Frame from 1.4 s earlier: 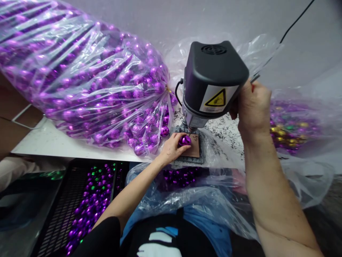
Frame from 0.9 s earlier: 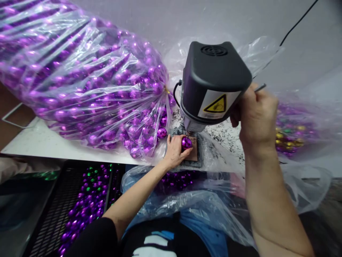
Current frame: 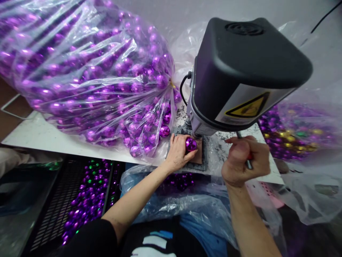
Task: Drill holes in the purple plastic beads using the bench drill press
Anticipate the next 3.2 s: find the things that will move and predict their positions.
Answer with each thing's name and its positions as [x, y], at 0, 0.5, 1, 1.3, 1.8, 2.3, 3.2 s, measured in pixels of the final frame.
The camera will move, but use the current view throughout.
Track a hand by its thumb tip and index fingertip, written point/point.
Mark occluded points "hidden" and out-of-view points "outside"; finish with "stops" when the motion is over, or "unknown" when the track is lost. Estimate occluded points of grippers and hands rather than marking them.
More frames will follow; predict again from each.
drill press feed lever: [244, 149] [250, 148] [300, 112] [300, 111] [300, 113] [298, 114] [297, 110]
shiny purple bead: [191, 145] [191, 145] [187, 150] [181, 158] [179, 175] hidden hidden
shiny purple bead: [165, 131] [165, 131] [165, 131] [165, 131] [165, 131] [170, 135] [181, 143]
left hand: [193, 150]/[191, 139] [194, 149]/[190, 139] [193, 155]/[188, 140] [188, 167]/[180, 147] [182, 184]/[182, 165] [168, 139]/[172, 132] [187, 146]/[183, 138]
right hand: [236, 145]/[230, 142] [242, 140]/[232, 138] [278, 88]/[256, 114] [280, 86]/[258, 113] [281, 88]/[260, 114] [275, 90]/[256, 114] [276, 86]/[257, 112]

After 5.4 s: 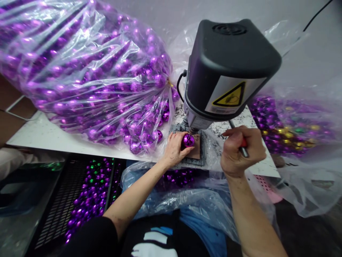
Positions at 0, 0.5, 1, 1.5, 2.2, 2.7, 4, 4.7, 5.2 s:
drill press feed lever: hidden [237, 137] [229, 139] [284, 75] [281, 74] [279, 73] [280, 70] [284, 83] [241, 137]
shiny purple bead: [158, 135] [158, 135] [158, 135] [158, 135] [163, 135] [169, 135] [187, 139] stops
left hand: [193, 147]/[188, 135] [192, 147]/[188, 134] [193, 146]/[188, 134] [192, 151]/[187, 137] [160, 140]/[164, 132] [166, 132]/[172, 129] [193, 144]/[187, 133] stops

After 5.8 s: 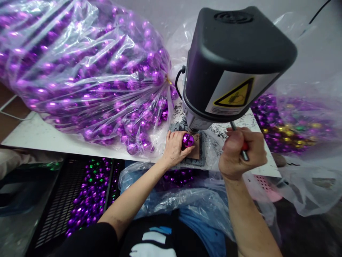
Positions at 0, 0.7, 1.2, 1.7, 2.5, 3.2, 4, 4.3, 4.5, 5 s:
drill press feed lever: [239, 140] [233, 141] [279, 120] [274, 121] [278, 116] [287, 66] [250, 125] [243, 137] [239, 139] [236, 139]
shiny purple bead: [188, 141] [189, 141] [182, 156] hidden hidden hidden hidden hidden hidden hidden
shiny purple bead: [164, 115] [164, 115] [164, 115] [167, 124] [172, 140] [182, 138] [187, 141] stops
left hand: [192, 145]/[187, 135] [192, 146]/[188, 136] [191, 163]/[183, 147] [165, 124]/[170, 115] [177, 141]/[176, 133] [188, 142]/[183, 130] [192, 147]/[188, 134] stops
right hand: [232, 134]/[226, 137] [227, 138]/[222, 137] [264, 94]/[246, 118] [258, 97]/[247, 120] [261, 91]/[248, 116] [264, 55]/[261, 89] unknown

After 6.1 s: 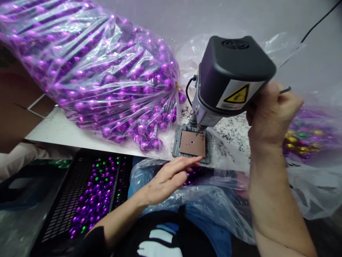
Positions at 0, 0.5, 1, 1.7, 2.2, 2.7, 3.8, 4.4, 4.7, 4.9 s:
drill press feed lever: [281, 91] [283, 92] [282, 93] [280, 92] [281, 89] [282, 89] [267, 122] [243, 135] stops
shiny purple bead: hidden hidden hidden [178, 123] [184, 136] [193, 139] stops
right hand: [266, 78]/[253, 101] [270, 77]/[259, 103] [269, 77]/[250, 100] [267, 79]/[250, 102] [267, 77]/[250, 100] [267, 77]/[252, 99] [258, 105]/[244, 119] [238, 133]/[231, 130] [235, 134]/[231, 129] [234, 134]/[232, 128]

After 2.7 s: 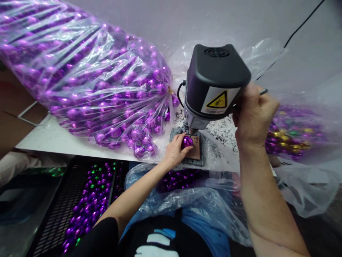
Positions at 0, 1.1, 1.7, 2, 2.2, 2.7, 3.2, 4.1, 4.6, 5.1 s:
drill press feed lever: [261, 94] [250, 125] [231, 137] [230, 138] [230, 137] [226, 137] [265, 94] [263, 97] stops
shiny purple bead: [187, 142] [188, 143] [189, 144] [189, 143] [189, 143] [189, 143] [184, 163] hidden hidden hidden
shiny purple bead: hidden hidden hidden hidden hidden hidden hidden hidden [163, 144] [174, 146]
left hand: [190, 146]/[187, 135] [192, 148]/[189, 137] [193, 148]/[190, 137] [193, 147]/[189, 138] [194, 148]/[189, 138] [193, 148]/[189, 138] [189, 169]/[188, 152] [156, 147]/[147, 137] [163, 147]/[164, 143] [174, 145]/[175, 138]
right hand: [248, 82]/[237, 103] [241, 109]/[231, 121] [227, 135]/[220, 132] [224, 136]/[220, 132] [223, 137]/[220, 131] [223, 138]/[218, 134] [251, 82]/[232, 103] [250, 85]/[237, 108] [246, 84]/[239, 108] [248, 82]/[240, 107]

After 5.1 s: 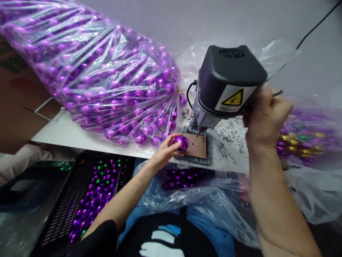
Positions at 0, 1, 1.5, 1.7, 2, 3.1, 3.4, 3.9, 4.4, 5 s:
drill press feed lever: [275, 94] [276, 93] [276, 84] [273, 80] [273, 80] [244, 134] [242, 135] [240, 135] [277, 100] [274, 91]
shiny purple bead: [182, 143] [186, 139] [187, 140] [188, 139] [190, 138] [195, 142] [196, 141] [195, 142] [194, 142] hidden
left hand: [182, 142]/[182, 136] [189, 138]/[186, 133] [190, 142]/[187, 133] [191, 142]/[189, 132] [192, 141]/[190, 132] [199, 147]/[196, 136] [200, 147]/[197, 136] [200, 147]/[195, 136] [200, 147]/[195, 135] [176, 130]/[179, 127]
right hand: [262, 81]/[252, 106] [264, 79]/[246, 102] [259, 73]/[243, 96] [256, 71]/[247, 93] [258, 72]/[245, 94] [240, 129]/[232, 129] [238, 131]/[233, 133] [232, 134]/[230, 134] [259, 89]/[246, 108] [257, 79]/[247, 100]

